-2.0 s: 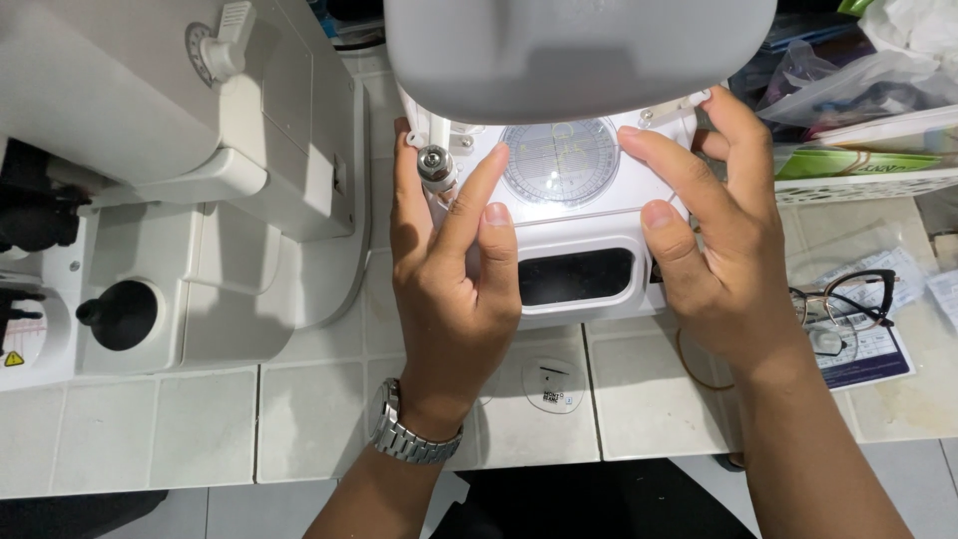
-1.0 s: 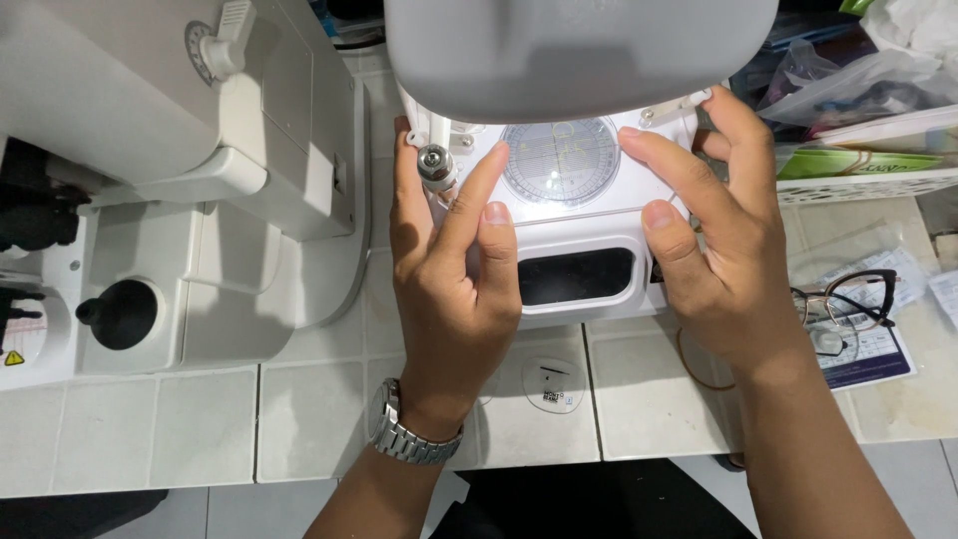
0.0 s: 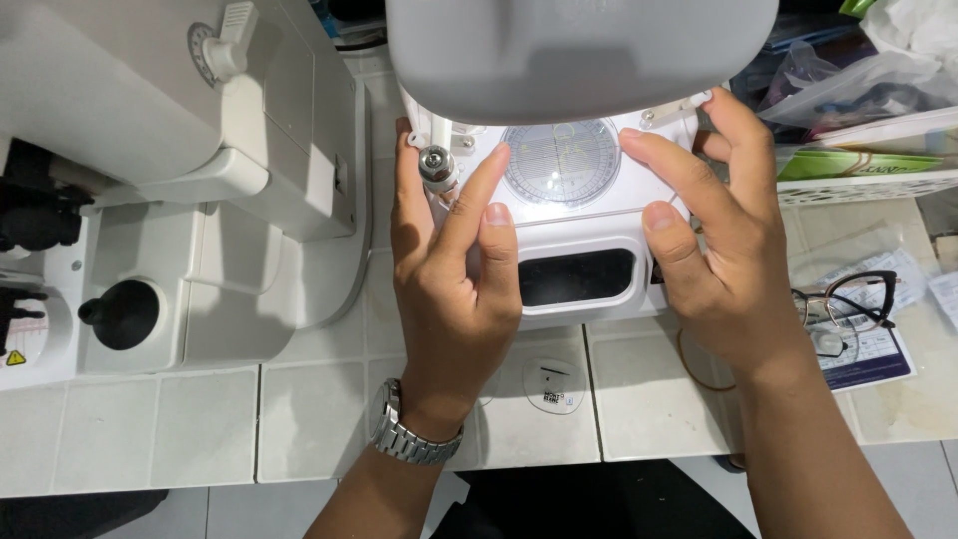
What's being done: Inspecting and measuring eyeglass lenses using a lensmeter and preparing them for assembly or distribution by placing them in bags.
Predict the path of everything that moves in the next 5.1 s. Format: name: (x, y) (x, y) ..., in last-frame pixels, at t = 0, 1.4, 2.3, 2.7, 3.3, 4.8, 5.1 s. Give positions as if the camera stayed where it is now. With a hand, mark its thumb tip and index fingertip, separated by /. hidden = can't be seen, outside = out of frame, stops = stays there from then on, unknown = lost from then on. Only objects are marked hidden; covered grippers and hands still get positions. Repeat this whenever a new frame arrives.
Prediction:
small clear lens with sticker: (554, 385) (554, 385) (554, 385) (554, 385) (554, 385) (545, 422) (584, 463)
left hand: (488, 216)/(501, 158) (489, 216)/(503, 159) (488, 217)/(501, 158) (488, 217)/(500, 159) (486, 216)/(494, 157) (564, 404)/(550, 376) (575, 440)/(578, 414)
right hand: (662, 209)/(633, 151) (663, 211)/(635, 152) (664, 211)/(635, 151) (664, 211)/(635, 151) (662, 209)/(634, 150) (699, 428)/(694, 381) (613, 462)/(600, 422)

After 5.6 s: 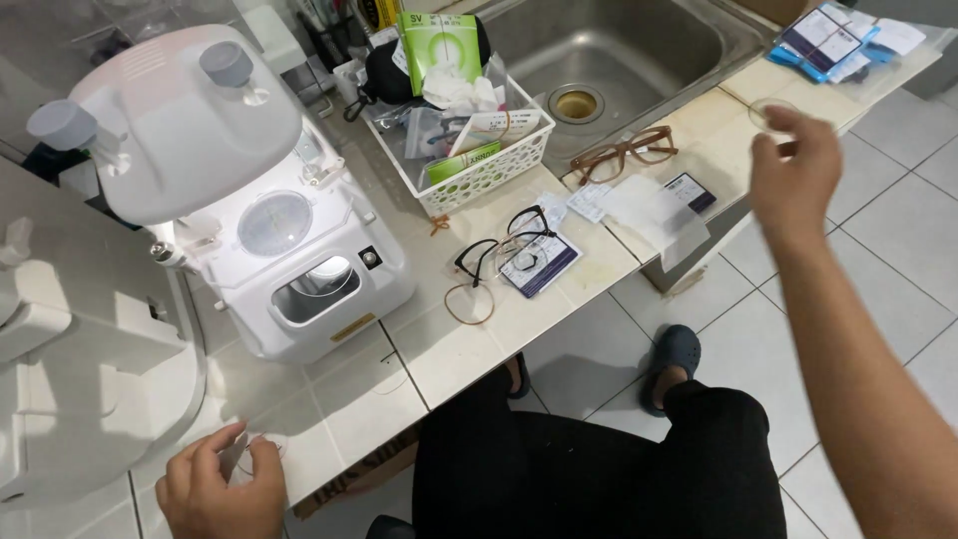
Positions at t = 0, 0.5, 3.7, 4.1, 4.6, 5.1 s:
rubber-banded blue lens packets: (819, 42) (819, 42) (833, 75) (829, 110) (813, 75) (802, 72)
clear plastic bag with white label: hidden hidden (899, 59) (862, 95) (945, 53) (855, 106)
dark rectangular eyeglasses: hidden hidden hidden (871, 93) (939, 56) (853, 109)
left hand: (251, 443)/(240, 429) (237, 450)/(237, 438) (712, 236)/(649, 182) (824, 142)/(842, 45) (820, 107)/(801, 22) (888, 86)/(851, 97)
right hand: (758, 140)/(758, 118) (751, 122)/(802, 100) (897, 69)/(914, 59) (882, 86)/(885, 77) outside (898, 95)/(866, 81)

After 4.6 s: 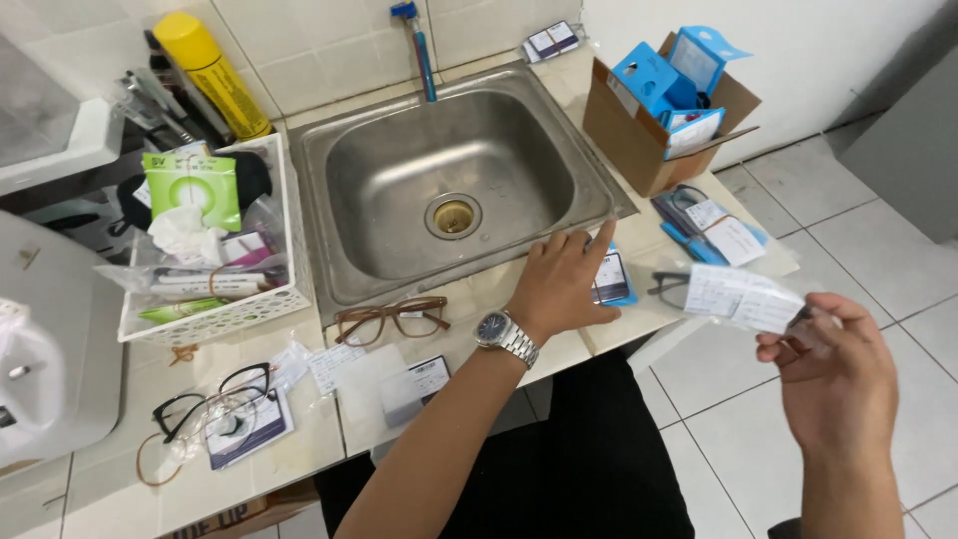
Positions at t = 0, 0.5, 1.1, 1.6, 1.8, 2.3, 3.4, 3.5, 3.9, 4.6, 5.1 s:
clear plastic bag with white label: (737, 298) (590, 348) (530, 384) (536, 400) (542, 383) (540, 380) (554, 290) (551, 304) (572, 297) (530, 299) (530, 299)
dark rectangular eyeglasses: (730, 299) (587, 351) (522, 389) (522, 405) (530, 385) (535, 383) (692, 285) (707, 285) (624, 258) (598, 346) (542, 418)
left hand: (617, 312)/(607, 218) (567, 361)/(567, 345) (491, 403)/(502, 374) (498, 421)/(516, 383) (494, 394)/(502, 360) (485, 378)/(486, 353) (545, 308)/(543, 255) (556, 323)/(554, 273) (582, 315)/(565, 270) (513, 325)/(547, 337) (424, 430)/(451, 428)
right hand: (810, 324)/(813, 305) (659, 339)/(646, 307) (596, 350)/(605, 366) (590, 358)/(605, 367) (603, 378)/(612, 354) (619, 370)/(607, 352) (757, 307)/(755, 298) (775, 312)/(773, 301) (680, 291)/(674, 290) (672, 364)/(651, 361) (627, 400)/(604, 401)

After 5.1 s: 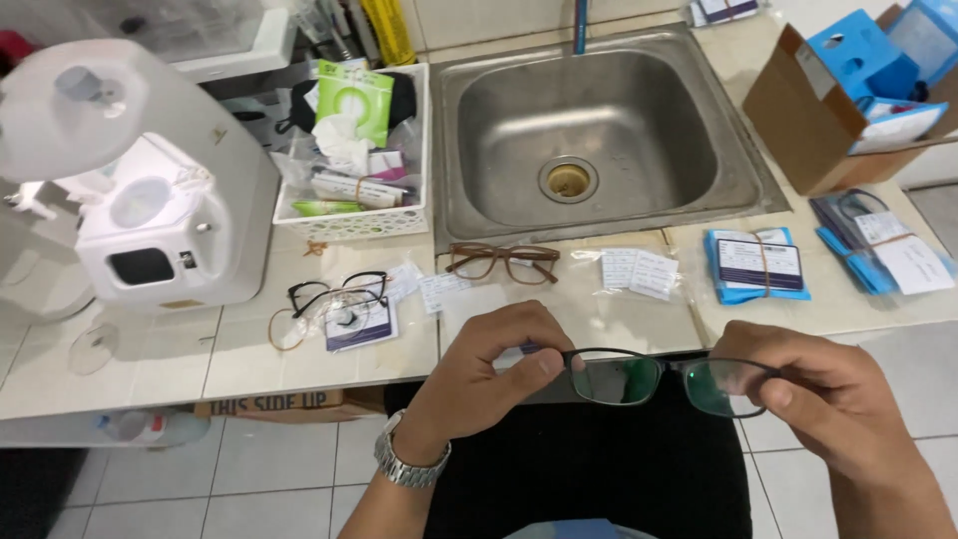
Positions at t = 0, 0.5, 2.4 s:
dark rectangular eyeglasses: (669, 376) (475, 391) (116, 461)
left hand: (558, 351)/(575, 360) (397, 392)/(447, 381) (30, 495)/(95, 455)
right hand: (764, 384)/(731, 380) (557, 396)/(538, 402) (306, 5)/outside

